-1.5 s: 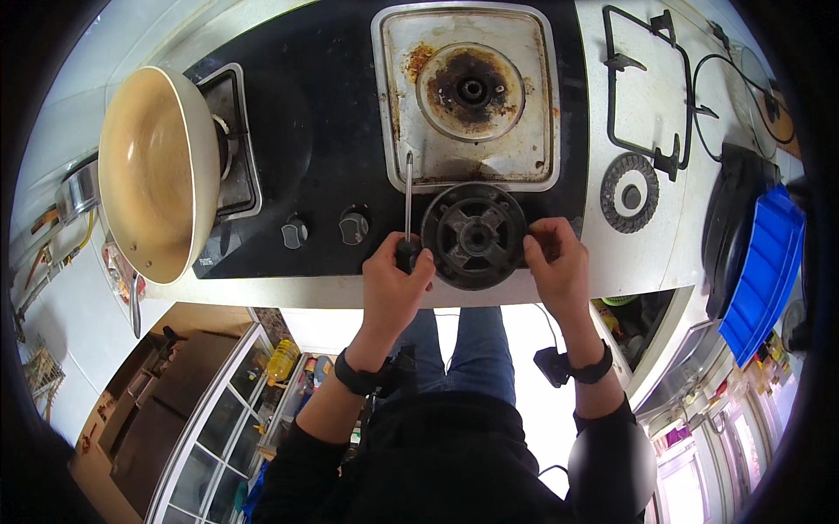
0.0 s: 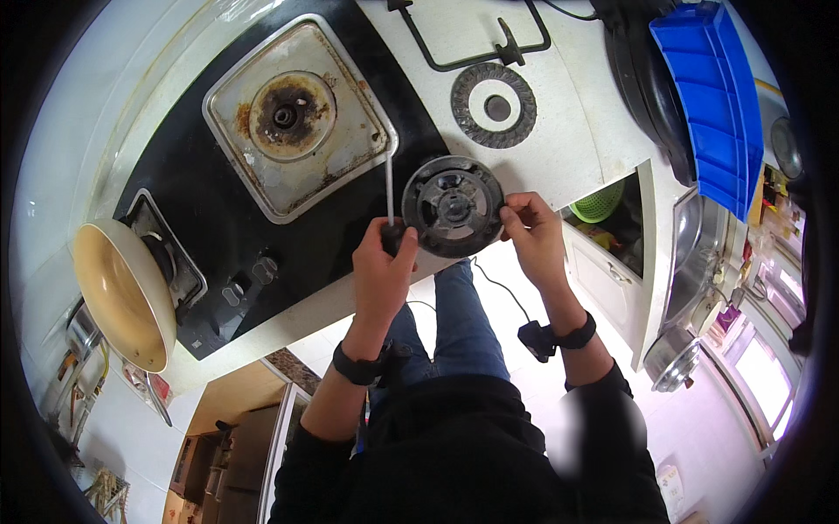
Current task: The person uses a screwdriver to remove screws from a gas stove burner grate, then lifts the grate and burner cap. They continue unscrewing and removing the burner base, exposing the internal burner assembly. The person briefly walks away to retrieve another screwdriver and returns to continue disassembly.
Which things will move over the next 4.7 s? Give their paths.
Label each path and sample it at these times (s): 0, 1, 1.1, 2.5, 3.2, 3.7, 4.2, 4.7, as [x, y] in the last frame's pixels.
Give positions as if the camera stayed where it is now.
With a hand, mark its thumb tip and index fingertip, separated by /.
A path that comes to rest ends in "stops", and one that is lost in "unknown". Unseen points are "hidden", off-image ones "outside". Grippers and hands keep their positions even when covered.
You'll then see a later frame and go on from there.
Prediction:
black and red screwdriver: [391, 220] [410, 201] [408, 202] [396, 128] [399, 147] [354, 130] [339, 131] [312, 110]
round black burner head: [454, 207] [494, 102] stops
left hand: [413, 230]/[406, 232] [409, 192]/[425, 191] [407, 195]/[423, 193] [352, 178]/[370, 171] [332, 172]/[344, 171] [332, 169]/[346, 164] [325, 155]/[349, 152] [299, 106]/[331, 97]
right hand: [501, 211]/[501, 205] [530, 192]/[530, 175] [520, 204]/[519, 185] [438, 171]/[430, 136] [429, 177]/[429, 143] [398, 162]/[378, 127] [383, 157]/[358, 123] [348, 126]/[325, 101]

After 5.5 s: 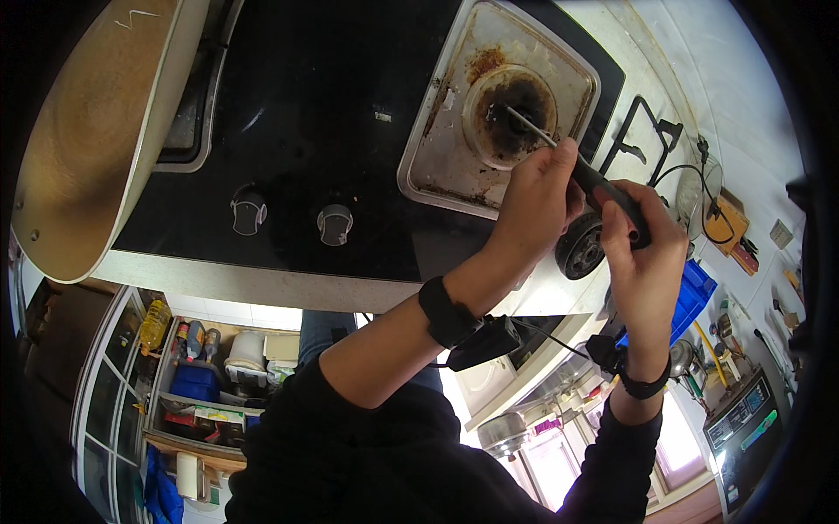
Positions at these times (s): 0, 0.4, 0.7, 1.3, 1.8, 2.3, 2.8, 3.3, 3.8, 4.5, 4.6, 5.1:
black and red screwdriver: [578, 165] [577, 135] [580, 138] [578, 131] [585, 131] [569, 132] [585, 132] [606, 151] hidden hidden hidden hidden
left hand: [565, 140]/[581, 180] [554, 155]/[576, 191] [539, 149]/[572, 181] [582, 107]/[607, 138] [567, 99]/[587, 123] [515, 130]/[555, 164] [579, 141]/[573, 100] [599, 147]/[588, 126] [588, 144]/[587, 119] [572, 137]/[573, 111] [541, 121]/[544, 97] [569, 139]/[575, 117]
right hand: [605, 210]/[612, 197] [616, 184]/[619, 138] [612, 174]/[598, 146] [599, 155]/[598, 139] [616, 143]/[639, 148] [617, 185]/[609, 136] [608, 166]/[613, 131] [615, 163]/[636, 140] [610, 171]/[633, 152] [603, 159]/[633, 129] [607, 158]/[635, 132] [615, 145]/[641, 137]

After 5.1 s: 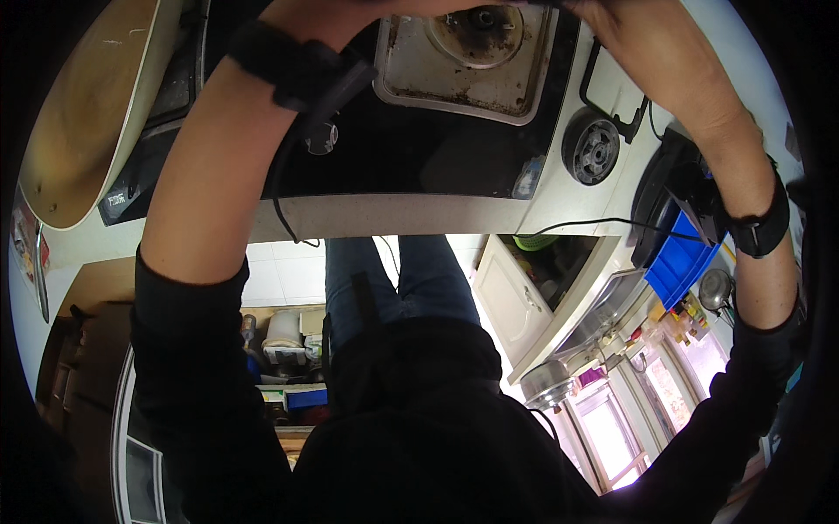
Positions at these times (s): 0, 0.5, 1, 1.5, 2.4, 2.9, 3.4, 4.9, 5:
black and red screwdriver: hidden outside hidden hidden hidden hidden hidden outside [514, 3]
left hand: [514, 7]/outside [518, 5]/outside [523, 2]/outside [534, 9]/outside outside [545, 5]/outside outside [515, 20]/outside [510, 24]/outside
right hand: outside outside [547, 6]/outside outside outside [572, 1]/outside unknown

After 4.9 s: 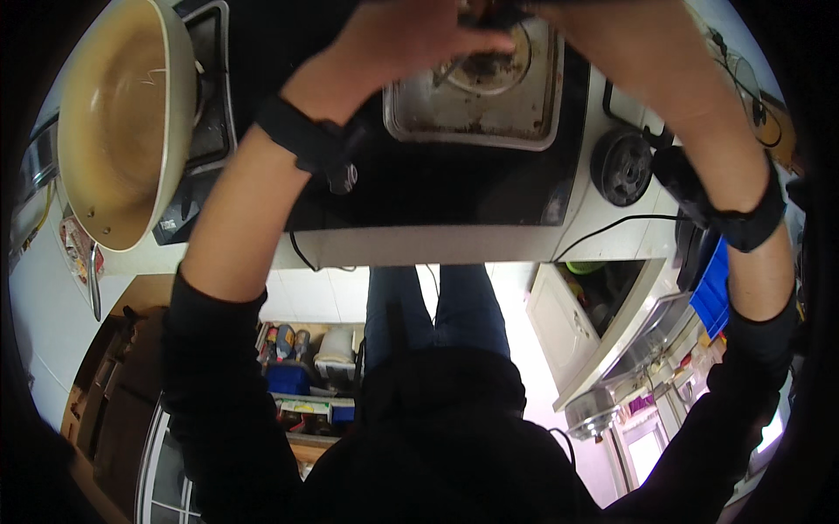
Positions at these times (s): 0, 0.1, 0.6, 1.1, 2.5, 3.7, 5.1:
black and red screwdriver: [490, 17] [494, 23] [356, 18] [379, 52] hidden [548, 58] hidden
left hand: [503, 41]/[499, 4] [499, 46]/[485, 12] outside [398, 39]/[389, 38] [546, 44]/[546, 23] [481, 124]/[486, 107] [549, 49]/[538, 15]
right hand: outside outside [515, 51]/[514, 38] [458, 54]/[462, 44] [570, 8]/[607, 11] [559, 57]/[577, 68] [552, 37]/outside

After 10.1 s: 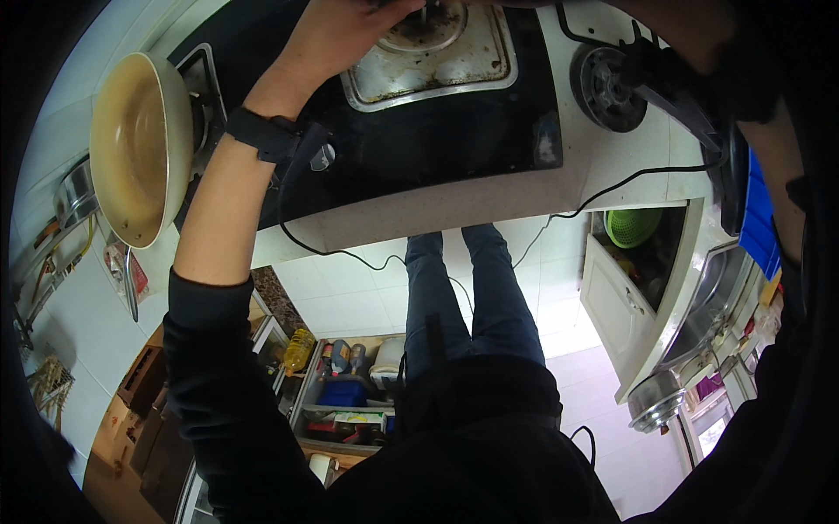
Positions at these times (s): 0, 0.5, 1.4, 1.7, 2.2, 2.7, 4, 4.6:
black and red screwdriver: [425, 13] [422, 15] [419, 13] [418, 6] outside outside hidden hidden
left hand: [411, 3]/outside [423, 5]/outside outside outside outside outside outside [441, 2]/outside

